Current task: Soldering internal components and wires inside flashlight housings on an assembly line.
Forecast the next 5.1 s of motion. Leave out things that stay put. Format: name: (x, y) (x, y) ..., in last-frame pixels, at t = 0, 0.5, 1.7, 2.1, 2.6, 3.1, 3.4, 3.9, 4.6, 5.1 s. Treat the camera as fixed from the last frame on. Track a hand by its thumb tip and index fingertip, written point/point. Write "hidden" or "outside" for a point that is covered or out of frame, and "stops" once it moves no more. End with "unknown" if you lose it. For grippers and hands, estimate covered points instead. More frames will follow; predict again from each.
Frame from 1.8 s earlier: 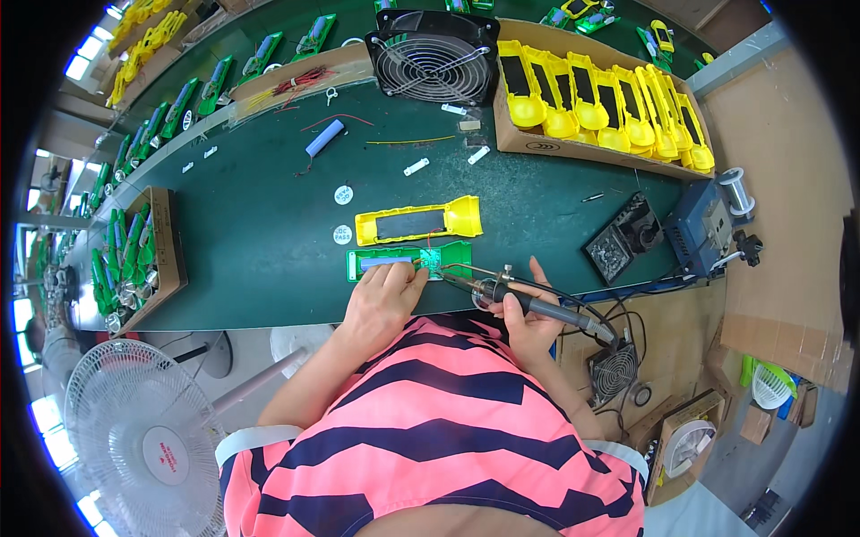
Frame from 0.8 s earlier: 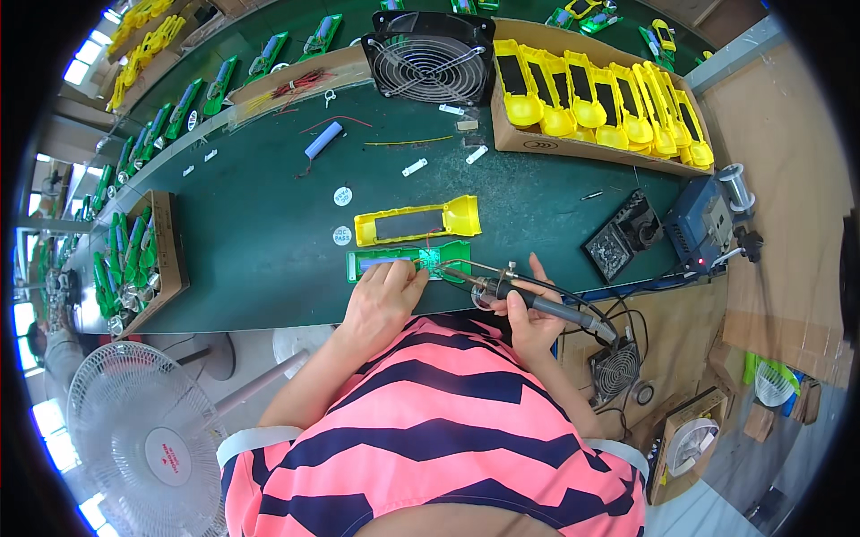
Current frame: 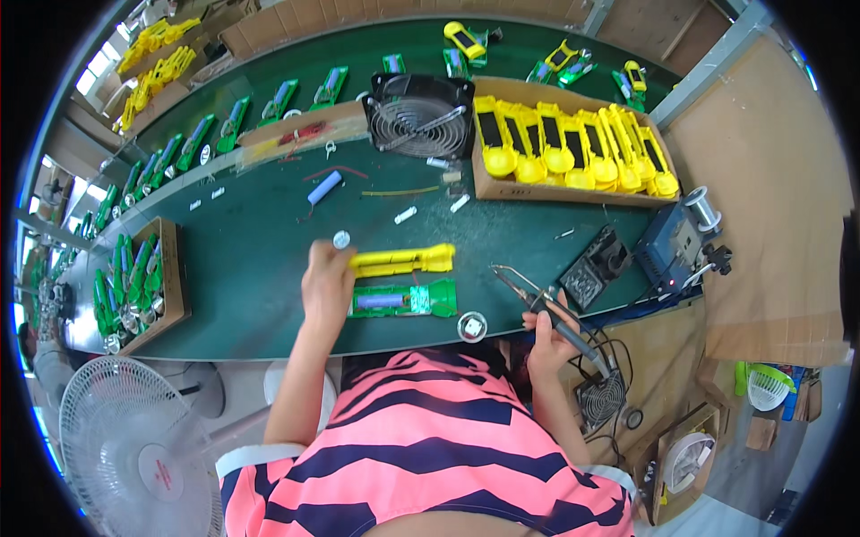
soldering iron: (556, 320) (585, 299) (628, 166) (650, 157) (506, 298) (494, 291) (484, 289) (483, 289) (500, 303) (501, 301)
yellow flashlight shell: (403, 260) (391, 161) (379, 52) stops
green flashlight housing with battery: (403, 299) (408, 195) (395, 52) stops
yellow flashlight shell: hidden hidden hidden (624, 132) (444, 265) (417, 289) (413, 290) (413, 289) (424, 289) (422, 290)
green flashlight housing with battery: (394, 64) (394, 64) (452, 153) (387, 309) (375, 314) stops
left hand: (341, 272)/(348, 258) (344, 216)/(315, 183) (387, 187)/(421, 133) (396, 333)/(393, 279) (411, 311)/(414, 305) (380, 289)/(382, 288) (382, 292)/(386, 292) (380, 292)/(383, 291) stops
right hand: (538, 315)/(546, 300) (570, 297)/(578, 288) (610, 173)/(631, 145) (632, 162)/(631, 142) (495, 297)/(494, 275) (472, 295)/(473, 284) (464, 287)/(463, 282) (461, 291)/(461, 283) (479, 324)/(496, 287) (480, 322)/(494, 285)

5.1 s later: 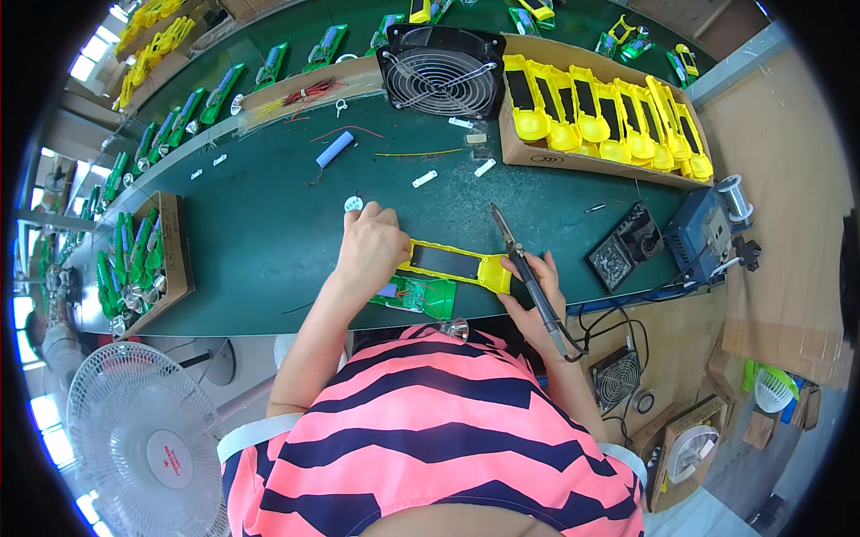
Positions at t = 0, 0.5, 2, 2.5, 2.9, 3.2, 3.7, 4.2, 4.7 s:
soldering iron: (525, 274) (527, 274) (522, 259) (464, 284) (473, 278) (491, 262) (534, 308) (527, 304) (541, 299)
yellow flashlight shell: (447, 262) (452, 261) (434, 253) (439, 252) (433, 234) stops
green flashlight housing with battery: (404, 291) (404, 291) (404, 291) (404, 291) (424, 280) (422, 274) (429, 269) stops
left hand: (403, 254)/(404, 250) (427, 292)/(438, 283) (427, 258)/(430, 260) (421, 265)/(425, 262) (415, 284)/(417, 262) (434, 281)/(437, 271) (423, 279)/(421, 274) stops
right hand: (501, 293)/(520, 257) (499, 289)/(519, 252) (502, 262)/(504, 254) (442, 325)/(461, 265) (452, 311)/(471, 257) (467, 294)/(477, 239) (511, 305)/(518, 290) (503, 299)/(511, 284) (514, 300)/(523, 282)

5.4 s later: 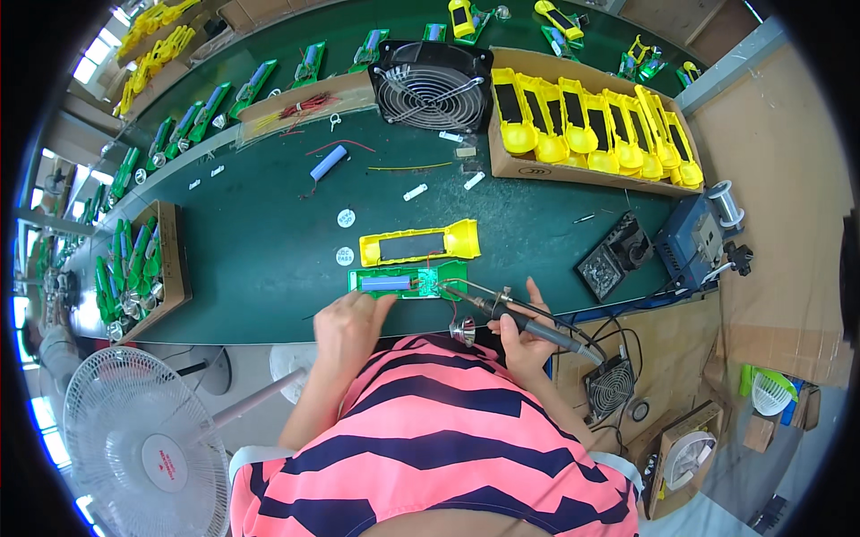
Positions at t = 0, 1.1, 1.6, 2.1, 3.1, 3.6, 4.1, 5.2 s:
soldering iron: (532, 326) (520, 314) (520, 313) (553, 309) (602, 296) (611, 299) (643, 177) (518, 313)
yellow flashlight shell: (419, 244) (419, 244) (419, 244) (419, 244) (399, 18) stops
green flashlight housing with battery: (408, 281) (408, 281) (408, 281) (408, 281) (413, 34) (410, 20) stops
green flashlight housing with battery: (371, 47) (371, 47) (371, 47) (371, 47) (398, 50) (404, 51) (447, 19) (412, 311)
left hand: (382, 303)/(368, 314) (411, 302)/(420, 292) (412, 300)/(420, 291) (403, 280)/(409, 269) (370, 75)/(338, 50) (399, 54)/(408, 45) (385, 65)/(412, 21) (408, 269)/(409, 261)
right hand: (500, 317)/(506, 302) (495, 311)/(499, 299) (498, 308)/(504, 296) (531, 301)/(538, 290) (588, 285)/(595, 280) (595, 287)/(603, 283) (623, 181)/(648, 157) (493, 311)/(503, 285)

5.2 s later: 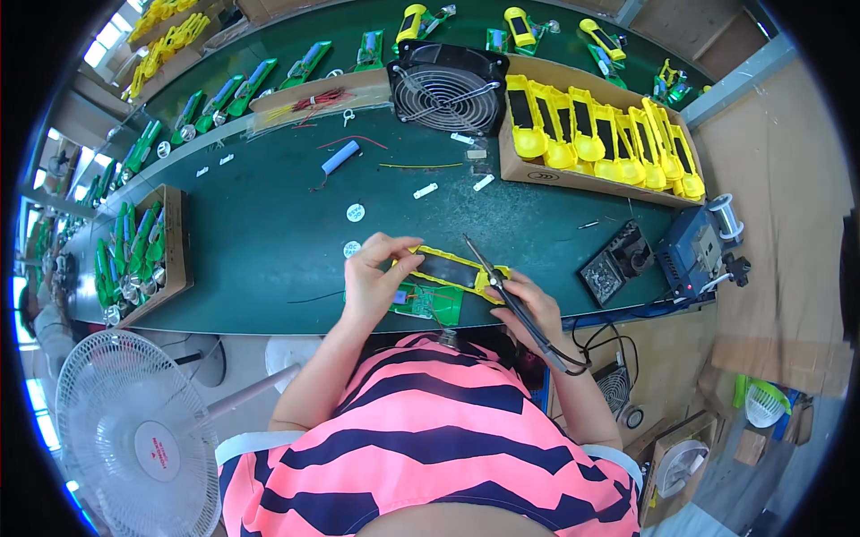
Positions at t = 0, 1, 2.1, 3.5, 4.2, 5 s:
soldering iron: (517, 309) (502, 270) (520, 289) (530, 268) (537, 295) (494, 283)
yellow flashlight shell: (450, 270) (437, 267) (448, 270) (441, 264) (439, 256) (436, 245)
green flashlight housing with battery: (414, 298) (414, 298) (414, 298) (414, 298) (414, 298) (433, 283)
left hand: (414, 259)/(415, 251) (395, 262)/(396, 262) (401, 262)/(404, 261) (433, 272)/(432, 271) unknown
right hand: (493, 306)/(504, 280) (477, 271)/(479, 263) (497, 306)/(519, 274) (508, 273)/(509, 263) (509, 296)/(516, 280) (464, 308)/(481, 261)

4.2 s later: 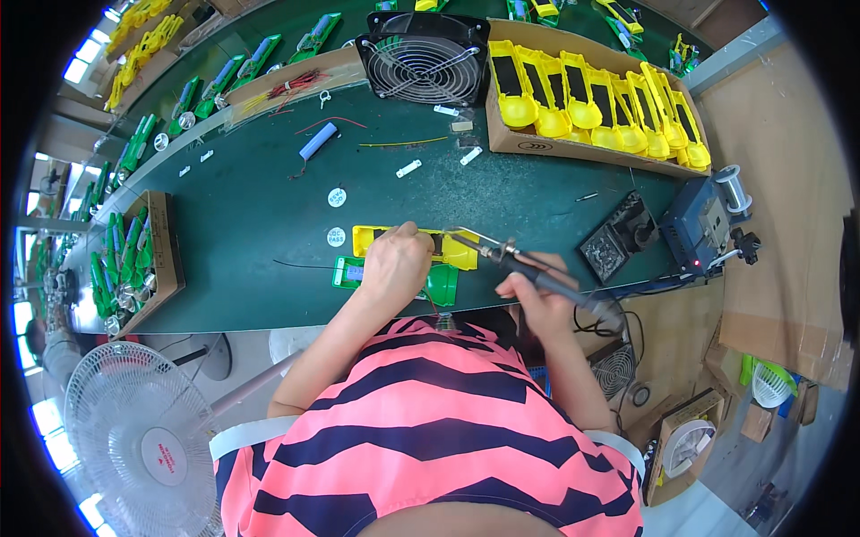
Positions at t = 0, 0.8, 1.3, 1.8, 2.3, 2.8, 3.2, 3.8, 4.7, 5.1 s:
soldering iron: (535, 275) (490, 262) (527, 305) (520, 296) (536, 295) (541, 302) (531, 303) (530, 299) (529, 295) (540, 292)
green flashlight housing with battery: (425, 281) (420, 267) stops
right hand: (506, 276)/(513, 259) (460, 288)/(476, 239) (498, 300)/(502, 288) (497, 294)/(509, 275) (509, 293)/(518, 276) (508, 295)/(516, 280) (503, 297)/(510, 283) (505, 296)/(511, 282) (505, 290)/(511, 278) (515, 286)/(520, 275)

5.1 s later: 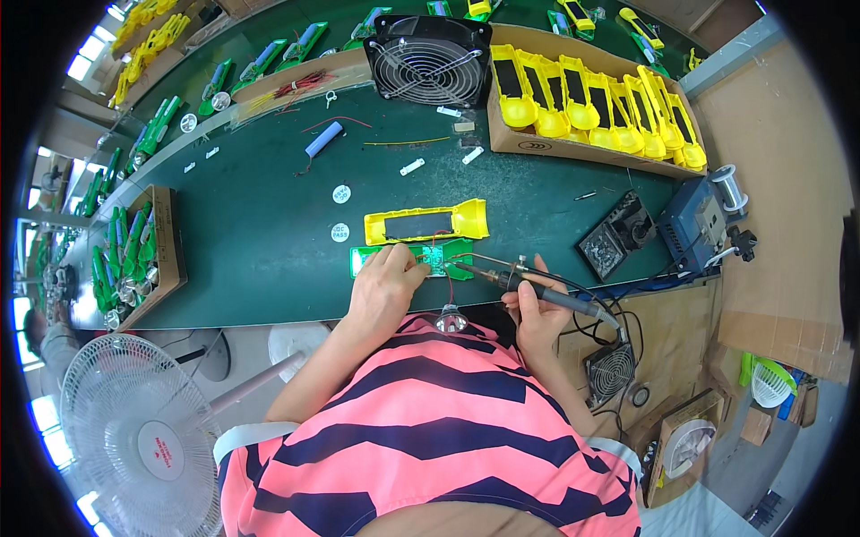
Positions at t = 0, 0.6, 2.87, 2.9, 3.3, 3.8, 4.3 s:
soldering iron: (540, 291) (583, 285) (662, 215) (651, 226) (587, 249) (456, 285) (476, 267)
yellow flashlight shell: (426, 223) (420, 223) (350, 1) stops
green flashlight housing with battery: (418, 258) (415, 259) (358, 10) stops
pair of yellow flashlight shells: hidden hidden (588, 151) (578, 166) (534, 206) stops
green flashlight housing with battery: (370, 24) (370, 24) (412, 296) (415, 294) (397, 273) (395, 272) (401, 288)
left hand: (414, 279)/(423, 269) (360, 238)/(365, 221) (439, 290)/(445, 251) (442, 290)/(450, 258) (397, 278)/(381, 259) (351, 266)/(361, 240) (353, 285)/(366, 268)
right hand: (516, 285)/(521, 274) (567, 276)/(573, 266) (645, 183)/(656, 160) (633, 201)/(646, 181) (572, 257)/(585, 236) (456, 289)/(443, 267) (462, 274)/(461, 243)

